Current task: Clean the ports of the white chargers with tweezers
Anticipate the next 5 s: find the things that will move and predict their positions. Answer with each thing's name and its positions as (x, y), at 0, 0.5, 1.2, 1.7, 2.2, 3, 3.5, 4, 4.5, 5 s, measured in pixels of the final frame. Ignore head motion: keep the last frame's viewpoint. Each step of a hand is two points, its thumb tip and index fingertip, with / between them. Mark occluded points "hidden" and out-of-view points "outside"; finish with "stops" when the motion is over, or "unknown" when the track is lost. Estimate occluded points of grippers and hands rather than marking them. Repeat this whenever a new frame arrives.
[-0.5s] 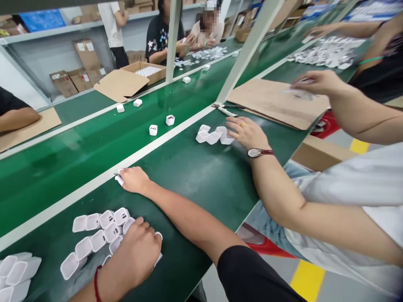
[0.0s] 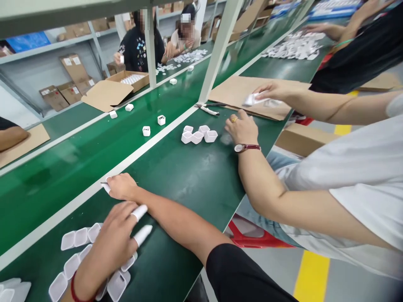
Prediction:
black tweezers: (105, 183) (100, 190) (107, 200) hidden hidden hidden hidden hidden hidden hidden
left hand: (130, 228)/(142, 212) (92, 203)/(95, 202) (103, 208)/(106, 209) (100, 216)/(104, 208) (104, 214)/(107, 200) (108, 214)/(110, 183) (107, 215)/(111, 185) (105, 216)/(111, 188) stops
right hand: (110, 188)/(110, 185) (104, 195)/(105, 189) (109, 195)/(111, 190) (107, 193)/(110, 189) (106, 191)/(110, 187) (106, 186)/(109, 186) (106, 180)/(110, 182) (104, 186)/(109, 187) stops

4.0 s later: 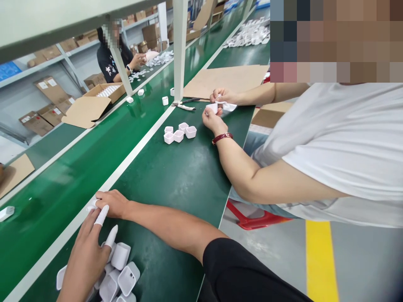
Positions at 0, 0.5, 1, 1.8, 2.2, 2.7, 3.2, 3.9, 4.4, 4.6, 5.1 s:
white charger insert with circuit board: hidden hidden hidden hidden hidden outside outside outside outside outside (28, 238)
left hand: (100, 241)/(101, 209) (101, 241)/(103, 208) (100, 241)/(103, 208) (100, 245)/(105, 211) (101, 246)/(109, 213) (103, 249)/(114, 220) (102, 255)/(112, 220) (112, 265)/(115, 243) (68, 256)/(67, 247) (33, 254)/(27, 255) (37, 235)/(28, 235)
right hand: (95, 208)/(101, 207) (95, 210)/(101, 206) (96, 209)/(100, 205) (99, 213)/(101, 209) (98, 213)/(102, 208) (102, 216)/(106, 211) (104, 212)/(106, 211) (107, 217)/(107, 216) (109, 216)/(107, 216) (107, 216)/(105, 217) (104, 218)/(102, 216)

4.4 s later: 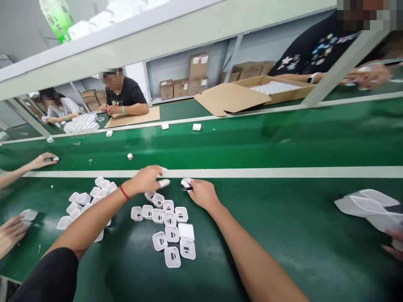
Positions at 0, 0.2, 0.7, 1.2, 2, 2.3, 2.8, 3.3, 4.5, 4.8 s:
black tweezers: (187, 189) (187, 189) (186, 184) (191, 186) (208, 192) (210, 187) (211, 196) (207, 199) (197, 202) (199, 204)
white charger insert with circuit board: (130, 156) (136, 151) (148, 152) (178, 178) (170, 172) (170, 170) (162, 170) (148, 168) (136, 168) (132, 165)
white charger shell: (150, 195) (150, 195) (150, 195) hidden hidden (155, 189) (168, 182) (169, 185) (171, 188) (173, 188)
left hand: (163, 183)/(163, 178) (144, 162)/(140, 159) (149, 154)/(144, 149) (173, 185)/(172, 159) (144, 198)/(155, 197) (144, 193)/(151, 194) (167, 186)/(170, 169) (169, 193)/(170, 174) (173, 196)/(178, 175) (172, 194)/(178, 175)
right hand: (192, 189)/(188, 187) (193, 188)/(188, 186) (190, 187)/(188, 184) (182, 176)/(180, 169) (179, 184)/(186, 166) (185, 179)/(190, 161) (181, 190)/(190, 167) (182, 193)/(184, 171) (177, 198)/(172, 179) (179, 200)/(174, 178)

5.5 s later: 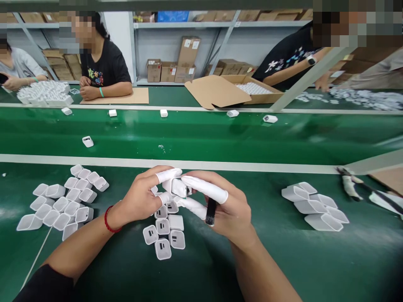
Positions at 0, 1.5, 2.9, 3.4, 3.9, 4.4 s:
black tweezers: (211, 211) hidden (205, 227) (195, 222) (198, 224) (246, 220)
white charger insert with circuit board: (179, 187) (180, 186) (170, 175) (165, 174) (165, 174) (157, 164)
white charger shell: (173, 185) (181, 187) (170, 175) (166, 173) (166, 173) (158, 164)
left hand: (169, 190)/(183, 172) (175, 190)/(179, 176) (166, 180)/(173, 167) (166, 177)/(173, 167) (165, 178)/(172, 164) (160, 162)/(161, 152)
right hand: (183, 198)/(185, 180) (171, 188)/(167, 177) (191, 205)/(173, 188) (187, 201)/(176, 196) (191, 201)/(181, 197) (223, 198)/(218, 187)

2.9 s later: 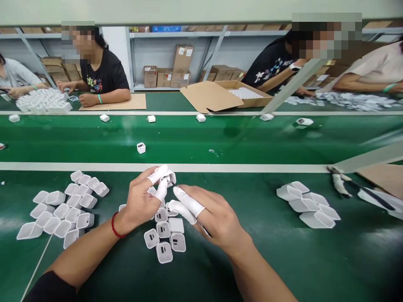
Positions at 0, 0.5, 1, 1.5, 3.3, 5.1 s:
black tweezers: (203, 227) (193, 223) (197, 225) (239, 218) (201, 219) (176, 202)
white charger insert with circuit board: (169, 179) (164, 178) (164, 178) (156, 168) (202, 153) (202, 153)
white charger shell: (169, 179) (165, 177) (165, 177) (156, 168) (202, 153) (202, 153)
left hand: (165, 184)/(171, 171) (165, 181)/(171, 171) (164, 182)/(170, 168) (159, 166)/(160, 156) (148, 209)/(153, 211) (117, 162)/(117, 152)
right hand: (189, 207)/(172, 192) (186, 204)/(175, 199) (189, 203)/(180, 200) (219, 199)/(213, 189) (206, 210)/(199, 218) (191, 207)/(182, 211)

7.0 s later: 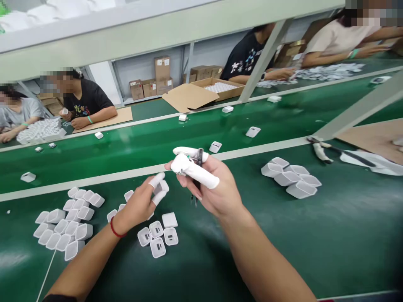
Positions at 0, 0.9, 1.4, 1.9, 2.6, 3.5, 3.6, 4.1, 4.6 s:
black tweezers: (196, 172) (172, 186) hidden hidden (165, 193) (166, 183) (167, 182) (192, 179) (177, 191)
white charger insert with circuit board: (181, 164) (128, 179) (132, 181) (135, 182) (131, 183) (132, 179) (132, 179) (109, 162) (106, 160)
white charger shell: (160, 188) (142, 188) (146, 183) (150, 178) (148, 184) (157, 186) (156, 187) (147, 173) (147, 174)
left hand: (157, 195)/(164, 182) (154, 189)/(141, 175) unknown
right hand: (181, 162)/(175, 156) (160, 191)/(158, 171) unknown

